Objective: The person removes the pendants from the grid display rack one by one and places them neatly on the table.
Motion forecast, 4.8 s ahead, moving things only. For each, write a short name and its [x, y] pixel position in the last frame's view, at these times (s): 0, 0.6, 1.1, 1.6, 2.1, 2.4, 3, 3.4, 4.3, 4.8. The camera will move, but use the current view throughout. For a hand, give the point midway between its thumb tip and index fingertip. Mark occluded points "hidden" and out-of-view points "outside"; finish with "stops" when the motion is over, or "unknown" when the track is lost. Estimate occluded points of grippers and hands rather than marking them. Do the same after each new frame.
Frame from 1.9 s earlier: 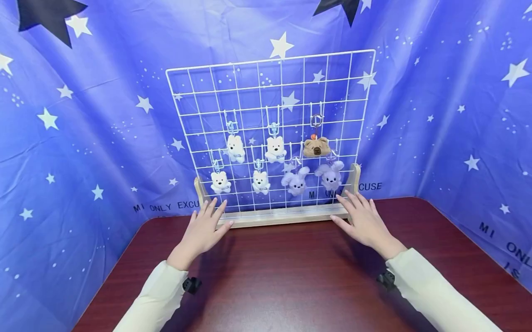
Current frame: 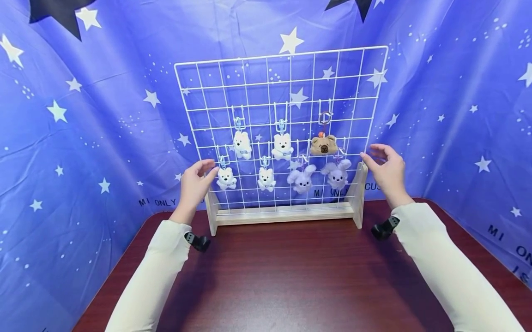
white plush bear pendant: [226, 179] [226, 179] [226, 179] [229, 178] [230, 179] [231, 180] [231, 183] [246, 189] [288, 215] [313, 229]
left hand: [218, 164] [220, 156] [224, 161] [227, 162] [228, 164] [228, 164] [227, 166] [243, 174] [288, 199] [314, 213]

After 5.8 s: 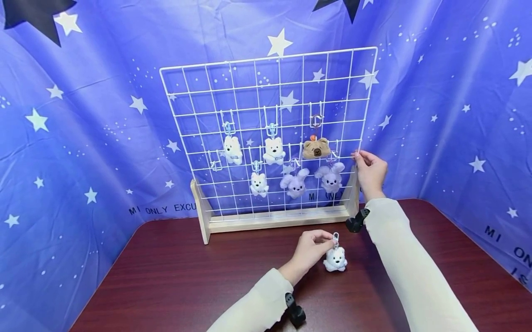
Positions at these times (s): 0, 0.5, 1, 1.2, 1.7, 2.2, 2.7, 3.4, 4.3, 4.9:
left hand: [341, 243] [337, 237] [338, 233] [337, 233] [335, 237] [331, 234] [311, 220] [262, 201] [229, 149] [228, 129]

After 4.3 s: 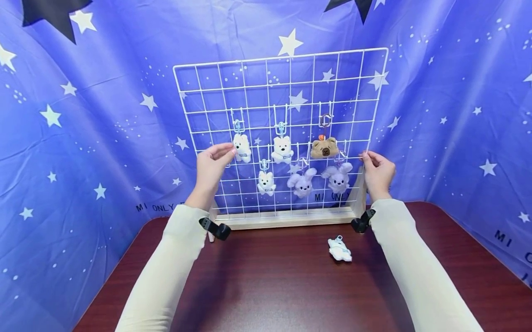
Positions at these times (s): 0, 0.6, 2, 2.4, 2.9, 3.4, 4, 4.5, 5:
white plush bear pendant: [241, 148] [241, 148] [252, 145] [250, 144] [249, 148] [255, 154] [273, 180] [292, 205] [306, 232]
left hand: [238, 147] [238, 128] [250, 124] [246, 124] [246, 127] [251, 131] [273, 158] [292, 188] [308, 216]

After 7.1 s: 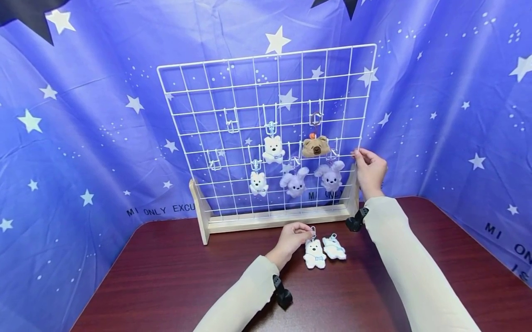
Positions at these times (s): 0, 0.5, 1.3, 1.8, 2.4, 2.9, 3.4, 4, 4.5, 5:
left hand: [316, 235] [315, 233] [301, 207] [282, 169] [274, 136] [274, 130] stops

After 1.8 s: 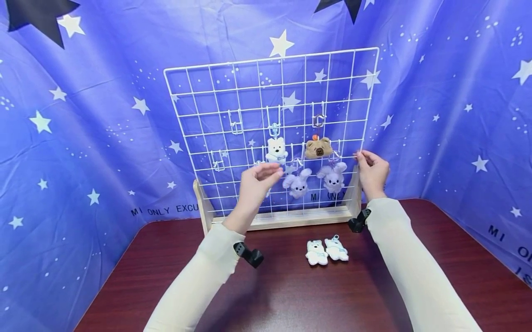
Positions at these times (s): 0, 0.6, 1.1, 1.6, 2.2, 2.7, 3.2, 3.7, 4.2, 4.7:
white plush bear pendant: [277, 150] [277, 150] [277, 150] [280, 151] [281, 151] [281, 150] [282, 150] [280, 152] [280, 155] [278, 167]
left hand: [285, 169] [277, 137] [277, 132] [279, 129] [279, 127] [278, 128] [278, 128] [280, 129] [280, 132] [278, 146]

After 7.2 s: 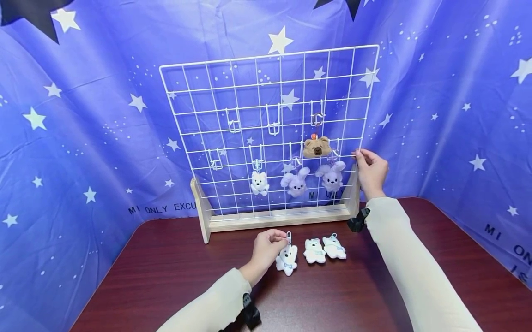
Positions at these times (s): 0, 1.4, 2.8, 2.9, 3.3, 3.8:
left hand: [292, 241] [292, 230] [315, 138] [316, 134] [317, 124] [321, 122]

